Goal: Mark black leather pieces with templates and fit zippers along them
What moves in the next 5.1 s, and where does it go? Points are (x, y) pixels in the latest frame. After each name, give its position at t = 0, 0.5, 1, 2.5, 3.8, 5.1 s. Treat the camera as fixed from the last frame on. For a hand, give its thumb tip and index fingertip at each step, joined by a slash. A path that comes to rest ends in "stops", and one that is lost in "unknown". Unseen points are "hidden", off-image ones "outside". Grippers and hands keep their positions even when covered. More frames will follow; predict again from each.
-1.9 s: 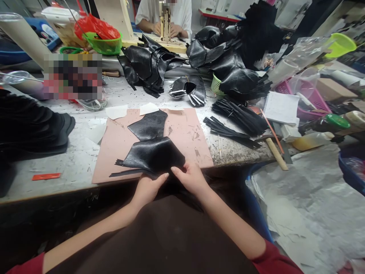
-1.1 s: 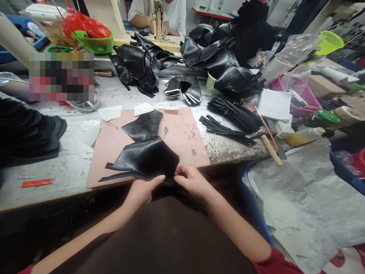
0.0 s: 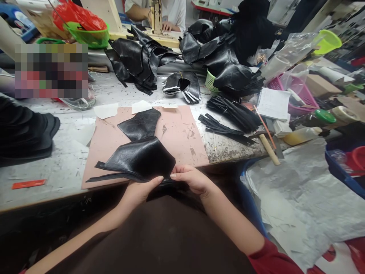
black leather piece: (143, 152) (143, 155) (144, 150) (147, 145) stops
black zipper strip: (129, 177) (129, 181) (134, 177) (167, 165) (162, 168) (165, 168)
thin silver marking pen: (215, 145) (215, 145) (215, 145) (209, 136) (165, 159) (171, 160)
left hand: (162, 175)/(159, 172) (161, 176)/(161, 171) (160, 171)/(163, 175) (163, 176)/(165, 177) stops
right hand: (170, 177)/(174, 178) (165, 177)/(162, 169) (168, 165)/(164, 154) (203, 145)/(206, 146) (172, 164)/(168, 168) (171, 163)/(168, 168)

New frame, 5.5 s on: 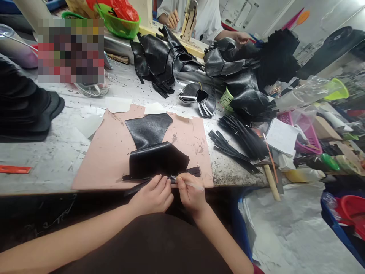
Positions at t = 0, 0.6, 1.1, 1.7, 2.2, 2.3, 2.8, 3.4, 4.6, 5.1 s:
black leather piece: (156, 154) (156, 153) (156, 154) (156, 153) (156, 154) (156, 154) (156, 155) (156, 159) (134, 169) (143, 169)
black zipper strip: (171, 181) (172, 181) (172, 181) (171, 181) (172, 181) (172, 182) (173, 180) (137, 185) (90, 144) outside
thin silver marking pen: (189, 183) (189, 183) (189, 183) (189, 183) (189, 184) (191, 186) (225, 177) (248, 189) hidden hidden
left hand: (170, 193)/(167, 192) (170, 194)/(167, 192) (170, 194)/(168, 192) (170, 194)/(168, 193) (170, 194)/(168, 192) (171, 194)/(168, 192) (168, 195)/(170, 193) (127, 167)/(132, 173) (60, 164)/(51, 160) outside
right hand: (180, 178)/(176, 182) (180, 180)/(175, 184) (180, 179)/(175, 184) (181, 179)/(175, 183) (181, 180)/(175, 184) (182, 179)/(176, 183) (221, 171)/(215, 176) (143, 199)/(140, 197) (126, 136)/(119, 126) (138, 144)/(133, 142)

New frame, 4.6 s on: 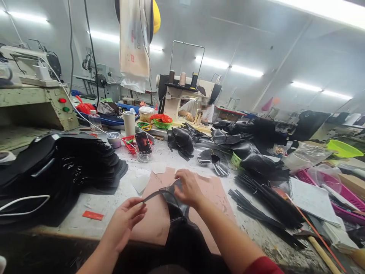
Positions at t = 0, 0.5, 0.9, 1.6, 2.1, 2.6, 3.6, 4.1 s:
black leather piece: (180, 217) (182, 220) (194, 235) (212, 242) (211, 244) stops
black zipper strip: (159, 193) (134, 186) (178, 202) (197, 203) (196, 205) (194, 201) (192, 204) (199, 207)
left hand: (145, 204)/(142, 201) (128, 192)/(125, 184) (176, 198)/(174, 192) (195, 208)/(195, 200) (196, 211)/(195, 203) (190, 208)/(192, 200) (187, 206)/(191, 210) (193, 207)/(193, 212)
right hand: (176, 189)/(172, 182) (179, 196)/(176, 194) (189, 212)/(188, 212) (198, 208)/(202, 219) (198, 210)/(202, 221) (199, 212)/(202, 216) (200, 206)/(202, 210) (203, 213)/(204, 215)

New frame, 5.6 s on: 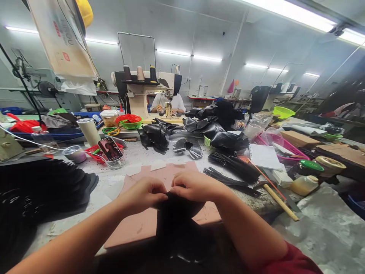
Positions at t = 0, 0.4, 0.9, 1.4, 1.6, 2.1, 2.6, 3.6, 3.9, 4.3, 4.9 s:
black leather piece: (177, 222) (178, 222) (174, 217) (173, 219) (173, 218) (172, 218) (171, 218) (170, 216) (172, 216) (171, 212) (169, 212)
black zipper strip: (169, 193) (169, 190) (173, 183) (173, 183) (176, 179) (176, 178) (179, 174) (171, 172) (172, 175) (175, 176) (176, 176)
left hand: (166, 198)/(164, 202) (167, 198)/(167, 201) (169, 190)/(166, 194) (172, 190)/(169, 193) (171, 188)/(170, 188) (173, 186)/(173, 187) (170, 189)/(173, 189) (171, 183)/(172, 187) (172, 187)/(173, 189) stops
right hand: (173, 191)/(175, 196) (172, 190)/(174, 195) (181, 182)/(186, 187) (177, 187)/(179, 187) (183, 186)/(185, 187) (182, 186)/(184, 190) (180, 185)/(183, 188) (178, 188)/(180, 191) (180, 193)/(184, 196) (182, 183)/(187, 187) (181, 188)/(183, 188)

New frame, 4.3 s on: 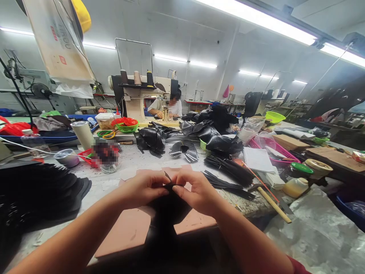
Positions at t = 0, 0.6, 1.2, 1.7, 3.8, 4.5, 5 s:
black leather piece with white tape: hidden hidden hidden hidden outside (130, 216) (149, 224)
white template patch: (154, 170) (154, 170) (154, 170) (154, 170) (154, 170) (154, 170) (162, 168)
left hand: (167, 192)/(169, 193) (167, 191)/(168, 192) (167, 188)/(167, 191) (165, 188)/(168, 192) outside (128, 222)/(143, 216) (157, 205)/(158, 211)
right hand: (177, 187)/(181, 191) (176, 192)/(177, 192) (171, 191)/(171, 191) (172, 187)/(173, 190) (138, 189)/(133, 183) (167, 166)/(165, 168) (169, 166)/(167, 163)

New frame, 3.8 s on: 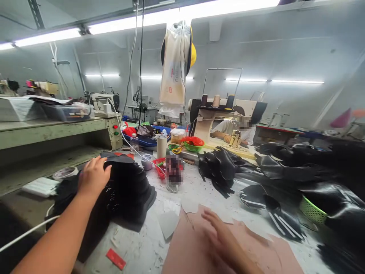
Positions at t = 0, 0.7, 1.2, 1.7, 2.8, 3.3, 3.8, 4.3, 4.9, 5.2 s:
black leather piece with white tape: (106, 161) outside outside outside outside outside (241, 254) (250, 264) outside outside
white template patch: hidden (225, 212) (254, 222) outside outside (242, 269) (224, 207) stops
white template patch: hidden hidden hidden (273, 227) (273, 227) (273, 227) (299, 228) outside outside outside
left hand: (111, 164)/(109, 160) outside outside (238, 271)/(238, 270) (232, 264)/(234, 265) outside (235, 226)/(235, 220) outside outside unknown
right hand: (207, 229)/(201, 215) (252, 217)/(246, 215) (267, 227)/(259, 216) outside outside outside/(245, 270) (315, 239)/(301, 231) outside outside outside

